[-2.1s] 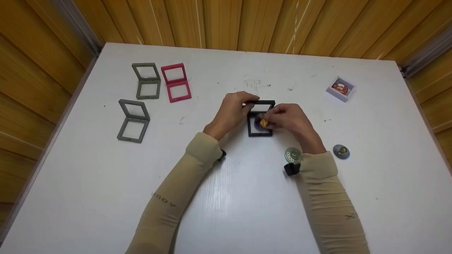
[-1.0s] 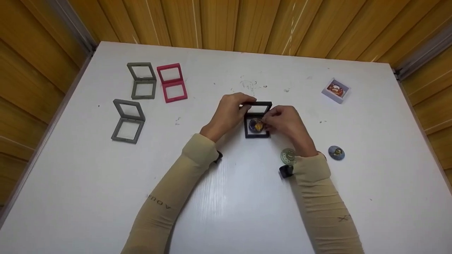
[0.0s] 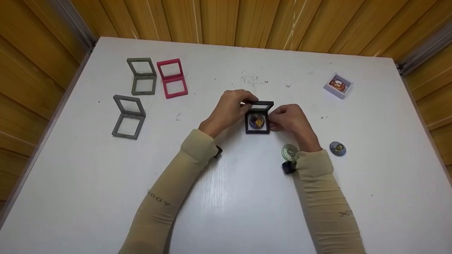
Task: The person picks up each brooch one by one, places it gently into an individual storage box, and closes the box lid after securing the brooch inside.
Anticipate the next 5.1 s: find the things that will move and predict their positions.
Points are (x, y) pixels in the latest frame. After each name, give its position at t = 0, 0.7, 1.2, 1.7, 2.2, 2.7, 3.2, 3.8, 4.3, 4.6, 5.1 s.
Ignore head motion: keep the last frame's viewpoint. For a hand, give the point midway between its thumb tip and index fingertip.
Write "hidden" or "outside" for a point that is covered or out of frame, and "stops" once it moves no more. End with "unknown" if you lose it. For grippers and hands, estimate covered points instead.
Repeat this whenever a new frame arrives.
left hand: (258, 105) (257, 115) (256, 121) (255, 124) (253, 126) (262, 121) (250, 116) stops

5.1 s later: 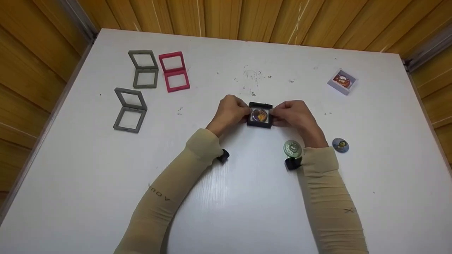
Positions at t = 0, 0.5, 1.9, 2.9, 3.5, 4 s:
black display box: (260, 115) (260, 115) (262, 114) (281, 98) (288, 89) (294, 83)
purple and orange round brooch: (260, 115) (260, 115) (262, 115) (281, 99) (287, 90) (293, 83)
left hand: (254, 114) (254, 114) (249, 110) (204, 65) (178, 50) (176, 56)
right hand: (275, 115) (275, 115) (280, 114) (297, 99) (304, 89) (313, 83)

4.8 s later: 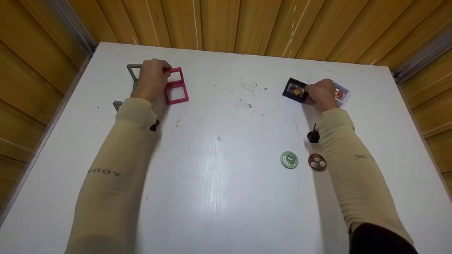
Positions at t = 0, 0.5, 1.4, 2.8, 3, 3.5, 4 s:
pink display box: (175, 85) (176, 87) (179, 91) (201, 105) (202, 106) (207, 110) (211, 113)
left hand: (175, 73) (177, 75) (181, 78) (205, 92) (207, 93) (211, 97) (216, 100)
right hand: (316, 90) (315, 91) (307, 89) (294, 134) (292, 140) (290, 153) (290, 158)

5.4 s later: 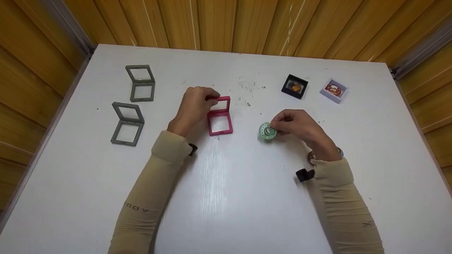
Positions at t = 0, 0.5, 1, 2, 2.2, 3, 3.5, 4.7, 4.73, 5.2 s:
pink display box: (219, 115) (224, 117) (232, 120) (241, 123) stops
green round brooch: (268, 131) (260, 125) (256, 123) (244, 126) (244, 127) (242, 130) stops
left hand: (223, 100) (228, 103) (236, 105) (245, 108) stops
right hand: (277, 128) (268, 122) (264, 120) (253, 122) (253, 123) (251, 126) stops

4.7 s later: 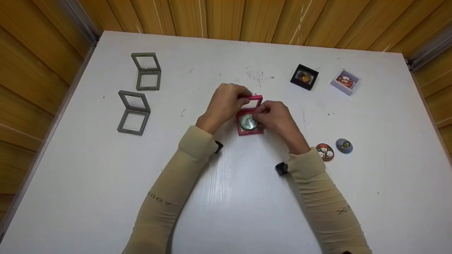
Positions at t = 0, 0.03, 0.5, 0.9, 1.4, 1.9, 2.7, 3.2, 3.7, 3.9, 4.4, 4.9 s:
left hand: (254, 100) (254, 100) (254, 100) (254, 100) (254, 101) (254, 103) (255, 118) (254, 125) (252, 129) (251, 129) (247, 111) (242, 117)

